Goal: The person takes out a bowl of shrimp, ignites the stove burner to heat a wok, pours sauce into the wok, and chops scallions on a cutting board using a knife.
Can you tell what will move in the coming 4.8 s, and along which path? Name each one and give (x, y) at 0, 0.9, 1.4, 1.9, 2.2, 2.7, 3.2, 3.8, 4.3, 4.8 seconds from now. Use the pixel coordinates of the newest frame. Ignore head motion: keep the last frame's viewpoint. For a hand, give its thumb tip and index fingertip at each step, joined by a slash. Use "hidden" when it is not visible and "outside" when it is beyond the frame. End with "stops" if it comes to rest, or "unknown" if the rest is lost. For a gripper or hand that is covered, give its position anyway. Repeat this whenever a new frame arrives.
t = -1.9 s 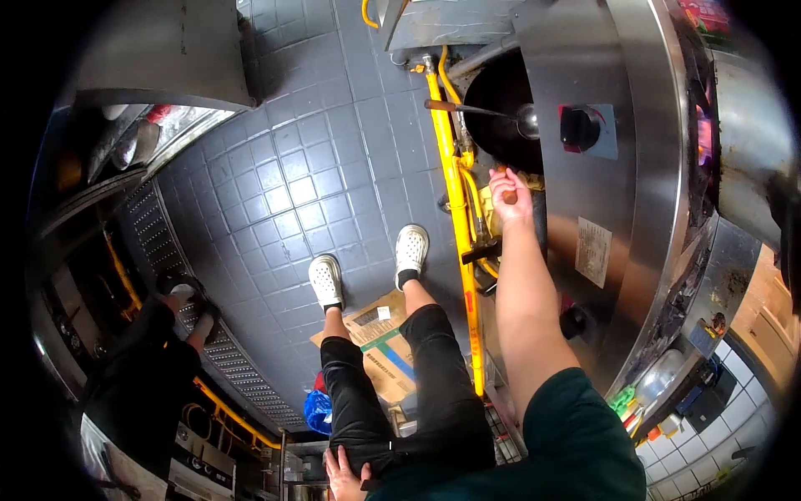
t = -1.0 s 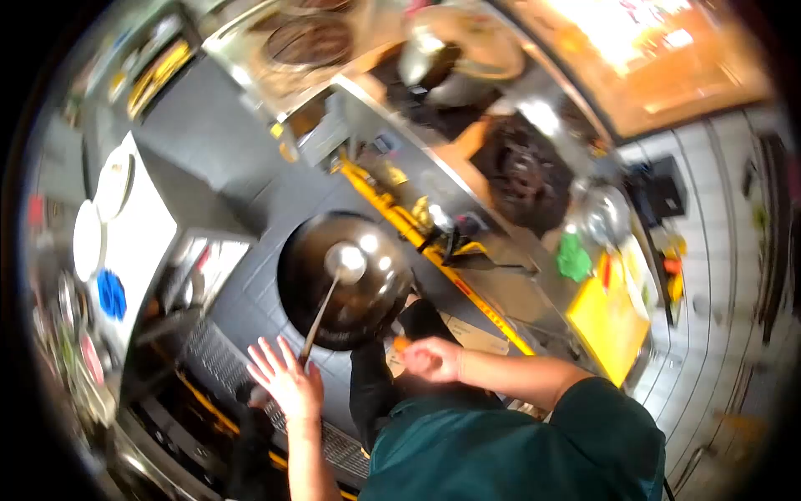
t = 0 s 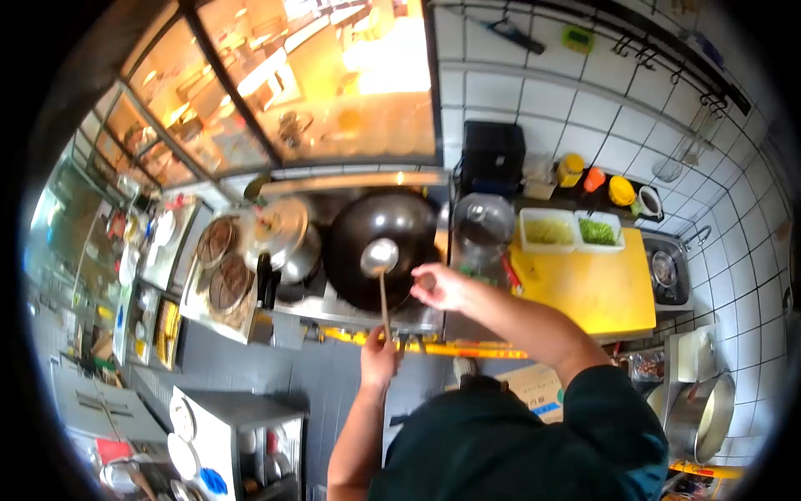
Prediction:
long metal ladle with wooden handle: (383, 294) (378, 277) (369, 287) (365, 286) (364, 286) (361, 294) stops
black and blue long-nosed gas lighter: (511, 34) (502, 25) (518, 19) (504, 26) (493, 14) (512, 52) (484, 307) hidden hidden (471, 317)
left hand: (391, 341)/(388, 326) (383, 334)/(377, 311) (353, 336)/(349, 324) (344, 335)/(341, 323) (355, 335)/(336, 315) (413, 359)/(410, 337) (398, 341)/(382, 333) (387, 335)/(391, 338) (385, 331)/(390, 334) (387, 326)/(395, 334)
right hand: (412, 271)/(418, 279) (521, 43)/(517, 26) (546, 56)/(542, 29) (541, 38)/(528, 20) (532, 27)/(520, 6) (536, 92)/(531, 54) (489, 315)/(488, 313) (443, 308)/(452, 305) (438, 309)/(440, 301) (482, 329)/(480, 314)

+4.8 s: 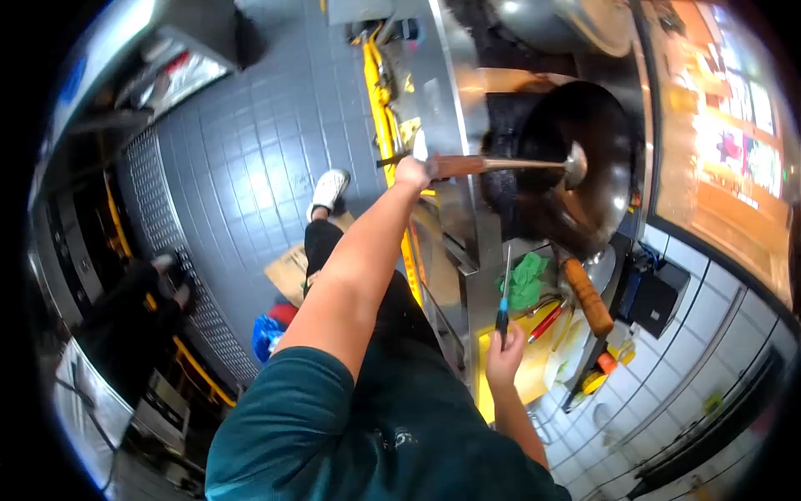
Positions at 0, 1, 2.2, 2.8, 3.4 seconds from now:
black and blue long-nosed gas lighter: (503, 313) (479, 339) (460, 332) (460, 339) (456, 327)
right hand: (494, 334)/(508, 322) (473, 359)/(489, 342) (453, 349)/(468, 329) (452, 355)/(470, 336) (447, 346)/(466, 325)

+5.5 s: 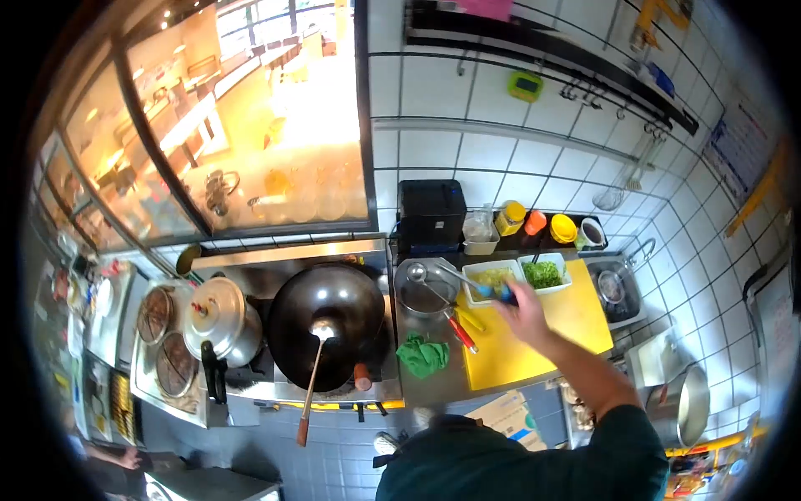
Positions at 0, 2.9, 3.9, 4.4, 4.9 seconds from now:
long metal ladle with wooden handle: (313, 377) (325, 360) (305, 367) (311, 379) (308, 382)
black and blue long-nosed gas lighter: (491, 292) (468, 89) stops
white sauce cup: (591, 234) (594, 228) (501, 266) (354, 318) (331, 318)
left hand: outside/(347, 499) (335, 408)/(321, 411) (320, 421)/(305, 403) (327, 438)/(314, 417) (321, 445)/(310, 422)
right hand: (495, 305)/(507, 281) (607, 236)/(607, 243) (523, 264)/(520, 265) (374, 303)/(376, 303) (346, 299)/(350, 294)

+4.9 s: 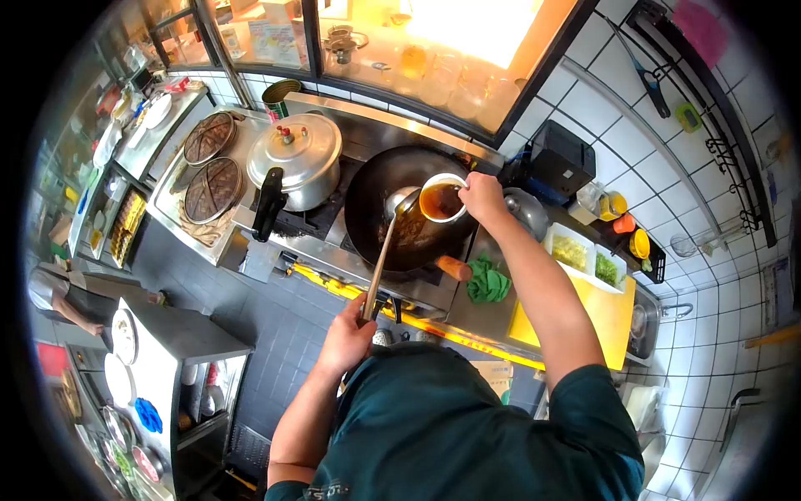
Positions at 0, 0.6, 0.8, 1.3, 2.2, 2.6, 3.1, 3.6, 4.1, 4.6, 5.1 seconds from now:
white sauce cup: (443, 199) (445, 190) (447, 187) (451, 186) (454, 182) (454, 180) (454, 179) stops
right hand: (463, 189)/(468, 188) (466, 179)/(472, 179) (468, 178)/(473, 178) (471, 177)/(476, 177) (474, 173)/(479, 173) (474, 172)/(479, 172) (475, 170)/(480, 171) (476, 169)/(482, 169) stops

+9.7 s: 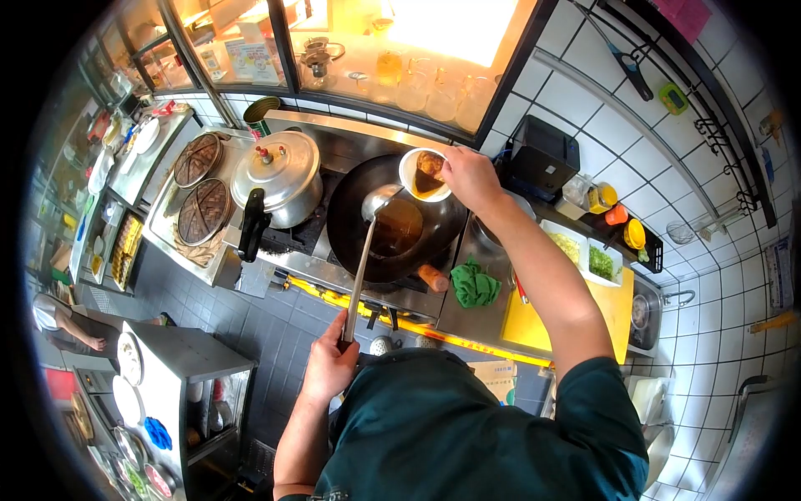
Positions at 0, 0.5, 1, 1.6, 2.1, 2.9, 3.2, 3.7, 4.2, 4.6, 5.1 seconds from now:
long metal ladle with wooden handle: (364, 257) (364, 256) (364, 256) (363, 256) (362, 256) (362, 256) (362, 255) (356, 263) (358, 260) (356, 257) (486, 258)
white sauce cup: (425, 174) (425, 175) (426, 175) (424, 174) (423, 174) (421, 173) (422, 173) (427, 177) (495, 229) (606, 286) (668, 287)
left hand: (355, 347)/(344, 317) (354, 346)/(345, 317) (355, 347)/(345, 317) (354, 347)/(344, 316) (353, 346)/(343, 316) (352, 345)/(342, 315) (351, 344)/(341, 314) (340, 338)/(334, 308) (328, 311)/(334, 286) (334, 306)/(326, 285) (464, 322)/(446, 312)
right hand: (445, 166)/(450, 163) (446, 163)/(450, 160) (446, 162)/(449, 161) (446, 163)/(448, 159) (443, 164)/(447, 160) (443, 161)/(445, 158) (442, 162)/(446, 159) (453, 167)/(457, 167) (519, 227)/(522, 228) (622, 294)/(623, 296) (677, 293)/(677, 294)

